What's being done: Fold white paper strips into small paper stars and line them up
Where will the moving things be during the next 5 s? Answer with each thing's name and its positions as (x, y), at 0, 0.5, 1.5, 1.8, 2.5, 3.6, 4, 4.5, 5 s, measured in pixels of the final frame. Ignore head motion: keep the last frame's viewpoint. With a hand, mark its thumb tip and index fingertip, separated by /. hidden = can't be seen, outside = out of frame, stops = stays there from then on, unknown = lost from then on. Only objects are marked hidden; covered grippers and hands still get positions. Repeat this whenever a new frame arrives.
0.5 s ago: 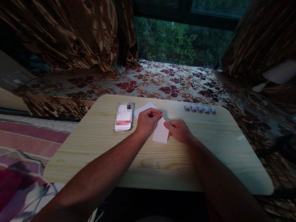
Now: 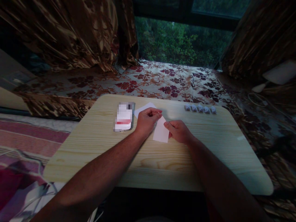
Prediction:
white paper strip: (161, 130) (164, 124) (165, 128) stops
left hand: (162, 114)/(161, 112) (166, 119)/(165, 115) (166, 123)/(170, 114) (166, 123)/(169, 119) (169, 122)/(168, 118) (167, 117)/(164, 115) stops
right hand: (164, 123)/(168, 135) (168, 118)/(171, 128) (171, 122)/(168, 118) (172, 124)/(169, 120) (170, 123)/(168, 120) (167, 123)/(169, 126) (168, 123)/(169, 126) (168, 123)/(169, 126) (169, 121)/(170, 124)

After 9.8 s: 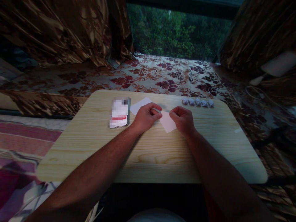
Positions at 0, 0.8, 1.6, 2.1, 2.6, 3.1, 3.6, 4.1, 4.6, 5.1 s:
white paper strip: (167, 121) (167, 120) (161, 118) (159, 120) (161, 125) stops
left hand: (163, 116)/(161, 111) (161, 116)/(161, 115) (158, 111)/(158, 112) (163, 113)/(159, 115) (166, 118)/(162, 120) (167, 118)/(163, 120) (165, 116)/(162, 118) (164, 117)/(161, 119) (162, 115)/(159, 117) (165, 117)/(163, 119)
right hand: (170, 113)/(171, 116) (171, 113)/(171, 116) (168, 114)/(168, 117) (166, 116)/(166, 117) (168, 116)/(168, 119) (168, 116)/(168, 119) (166, 115)/(167, 119) (166, 116)/(168, 120) (167, 115)/(167, 119) (166, 117)/(168, 122)

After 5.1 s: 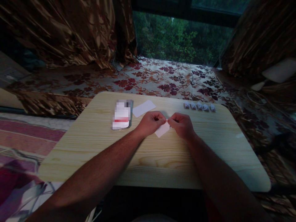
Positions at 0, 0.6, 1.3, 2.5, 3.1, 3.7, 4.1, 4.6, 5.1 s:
white paper strip: (162, 128) (162, 128) (162, 125) (161, 122) (161, 127) (159, 129) (160, 128) (161, 127) (162, 126)
left hand: (167, 121)/(165, 122) (166, 120)/(163, 122) (165, 116)/(162, 118) (161, 113)/(159, 116) (165, 115)/(163, 117) (165, 116)/(161, 118) (165, 116)/(162, 118) (166, 116)/(164, 118) (165, 117)/(165, 116)
right hand: (169, 121)/(170, 125) (168, 120)/(170, 124) (168, 119)/(170, 124) (167, 118)/(168, 127) (166, 121)/(167, 128) (163, 123)/(166, 129) (165, 122)/(168, 130) (166, 120)/(170, 129) (166, 119)/(170, 128)

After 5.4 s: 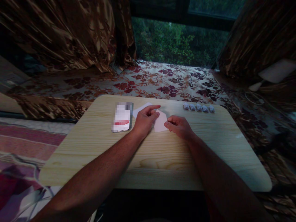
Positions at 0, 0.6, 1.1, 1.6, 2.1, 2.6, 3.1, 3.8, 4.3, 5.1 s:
white paper strip: (160, 123) (167, 114) (165, 120) (165, 120) (167, 120) (169, 120) (170, 120) (170, 121) (169, 124) (169, 124)
left hand: (160, 114)/(160, 107) (162, 120)/(164, 112) (163, 116)/(162, 116) (163, 116)/(161, 116) (164, 119)/(167, 116) (168, 121)/(169, 113) (169, 122)/(167, 115) (168, 121)/(167, 118) stops
right hand: (164, 124)/(168, 128) (171, 116)/(172, 118) (169, 118)/(170, 121) (171, 117)/(169, 116) (168, 120)/(168, 117) (168, 120)/(169, 115) (169, 119)/(171, 116) (169, 119)/(171, 117) (171, 116)/(171, 118) (171, 115)/(172, 118)

